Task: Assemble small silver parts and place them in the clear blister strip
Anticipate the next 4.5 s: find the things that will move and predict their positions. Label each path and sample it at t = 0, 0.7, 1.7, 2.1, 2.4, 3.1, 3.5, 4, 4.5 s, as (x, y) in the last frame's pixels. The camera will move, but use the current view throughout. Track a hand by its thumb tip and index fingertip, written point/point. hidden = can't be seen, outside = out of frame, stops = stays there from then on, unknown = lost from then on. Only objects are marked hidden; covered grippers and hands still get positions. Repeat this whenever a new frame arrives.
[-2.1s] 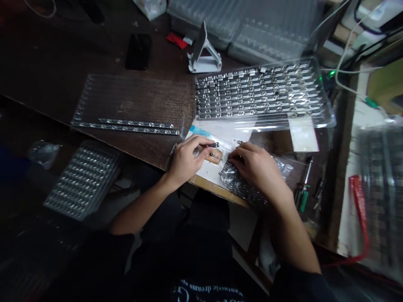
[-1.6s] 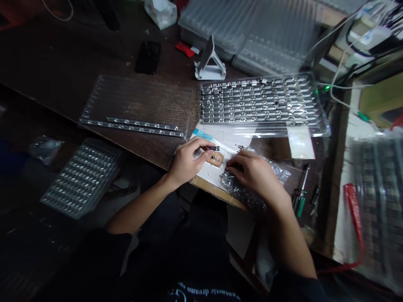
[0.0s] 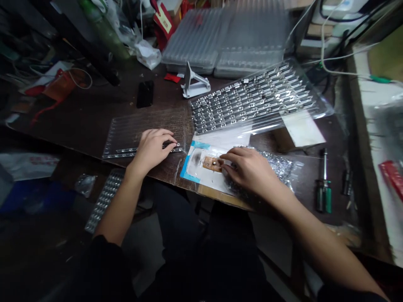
small silver metal part: hidden (203, 134) (211, 165) (203, 162) (208, 157) (219, 164) (201, 154) (172, 142) (178, 145)
left hand: (176, 143)/(177, 143) (200, 136)/(201, 134) (212, 166)/(212, 164) (205, 162)/(205, 160) (209, 160)/(208, 158) (219, 164)/(217, 164) (199, 154)/(199, 153) (171, 143)/(172, 142) (173, 143)/(173, 145)
right hand: (223, 165)/(220, 161) (236, 168)/(235, 167) (222, 162)/(217, 162) (214, 167)/(210, 166) (224, 167)/(224, 165) (237, 160)/(232, 159) (224, 159)/(220, 158) (216, 165)/(209, 166) (225, 164)/(221, 162)

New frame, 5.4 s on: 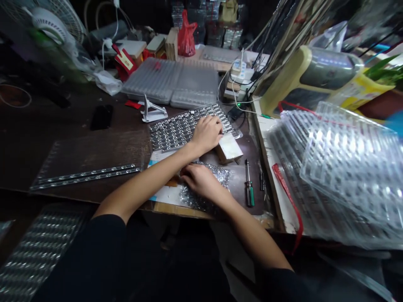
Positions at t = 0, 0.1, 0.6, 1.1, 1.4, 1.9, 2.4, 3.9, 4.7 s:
small silver metal part: hidden hidden (164, 174) (167, 179) (161, 174) (158, 177) (172, 176) (134, 156) hidden
left hand: (222, 134)/(220, 133) (218, 133)/(218, 133) (165, 173)/(165, 170) (170, 181)/(169, 177) (164, 176)/(163, 175) (157, 179)/(158, 176) (172, 176)/(171, 175) (133, 158)/(133, 156) (154, 151)/(156, 149)
right hand: (183, 176)/(181, 177) (183, 176)/(179, 177) (184, 175)/(176, 176) (179, 176)/(173, 177) (175, 176)/(171, 177) (169, 182)/(165, 182) (185, 176)/(184, 178) (168, 179)/(161, 175) (186, 177)/(186, 181)

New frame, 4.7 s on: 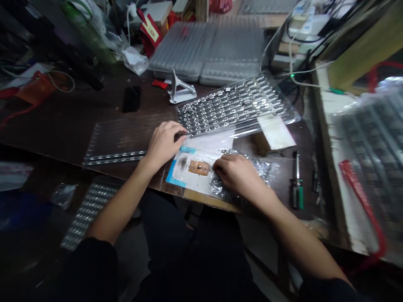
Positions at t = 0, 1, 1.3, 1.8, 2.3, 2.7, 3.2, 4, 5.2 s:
small silver metal part: hidden (197, 167) (197, 167) (189, 166) (205, 164) (205, 165) (203, 164) (171, 152) (158, 143)
left hand: (184, 136)/(186, 134) (197, 167)/(196, 165) (197, 169)/(196, 167) (189, 167)/(189, 165) (204, 166)/(202, 164) (203, 166)/(203, 165) (203, 167)/(202, 167) (166, 153)/(169, 149) (155, 144)/(157, 146)
right hand: (218, 167)/(217, 170) (218, 169)/(211, 168) (213, 162)/(205, 165) (198, 172)/(194, 176) (215, 171)/(215, 172) (219, 172)/(215, 171) (220, 162)/(214, 162) (199, 173)/(192, 174) (219, 170)/(219, 167)

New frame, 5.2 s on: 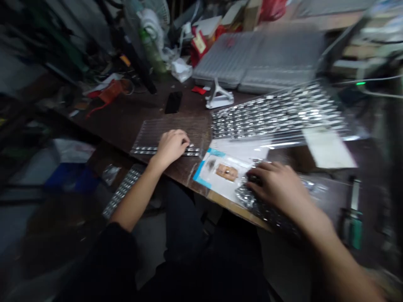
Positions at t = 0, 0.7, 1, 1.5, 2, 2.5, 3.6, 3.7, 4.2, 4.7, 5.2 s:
small silver metal part: hidden hidden (316, 129) (223, 171) (222, 174) (216, 167) (230, 172) (230, 173) (215, 168) (194, 139) (192, 142)
left hand: (186, 145)/(187, 147) (329, 129)/(326, 125) (309, 131)/(315, 129) (222, 170)/(222, 168) (222, 174)/(223, 172) (213, 168)/(214, 168) (233, 175)/(231, 173) (233, 175)/(231, 172) (219, 170)/(218, 163) (194, 140)/(195, 139) (201, 139)/(203, 139)

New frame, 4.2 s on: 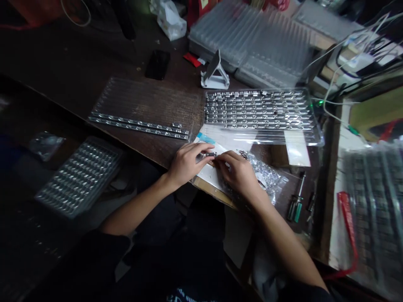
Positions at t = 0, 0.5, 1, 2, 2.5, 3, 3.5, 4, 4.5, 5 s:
small silver metal part: (211, 154) (190, 117) (186, 120) (180, 126) (180, 126) (180, 126) (180, 126) (180, 126) (180, 126) hidden
small silver metal part: hidden hidden hidden (217, 157) (215, 160) (207, 157) (221, 159) (220, 159) (210, 155) (188, 120)
left hand: (215, 156)/(215, 149) (189, 119)/(190, 117) (197, 119)/(199, 119) (219, 159)/(214, 156) (215, 161)/(214, 159) (207, 158)/(207, 156) (223, 160)/(220, 158) (223, 162)/(219, 160) (213, 158)/(211, 149) (186, 120)/(186, 119)
right hand: (220, 162)/(213, 160) (222, 160)/(216, 152) (236, 167)/(233, 167) (234, 159)/(229, 159) (227, 162)/(221, 161) (216, 163)/(211, 161) (231, 168)/(230, 169) (241, 157)/(235, 156) (221, 161)/(216, 160) (218, 164)/(210, 161)

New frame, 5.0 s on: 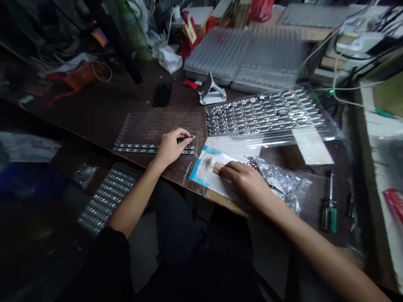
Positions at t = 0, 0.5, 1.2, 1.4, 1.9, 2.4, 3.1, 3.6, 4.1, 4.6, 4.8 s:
small silver metal part: (191, 138) (185, 142) stops
small silver metal part: hidden hidden hidden hidden (209, 102) (185, 108) (221, 169) (221, 168) (216, 162) stops
left hand: (190, 138)/(190, 137) (183, 134)/(183, 135) (217, 130)/(220, 126) (236, 134)/(238, 130) (206, 108)/(205, 105) (182, 110)/(181, 109) (223, 170)/(222, 167) (222, 170)/(221, 169) (218, 163)/(217, 163) stops
right hand: (226, 174)/(219, 173) (232, 171)/(224, 165) (246, 176)/(243, 174) (246, 176)/(242, 179) (246, 176)/(240, 177) (248, 172)/(237, 172) (234, 168)/(232, 171) (235, 169)/(228, 168) (233, 171)/(224, 170) (226, 173)/(218, 172) (226, 173)/(218, 168)

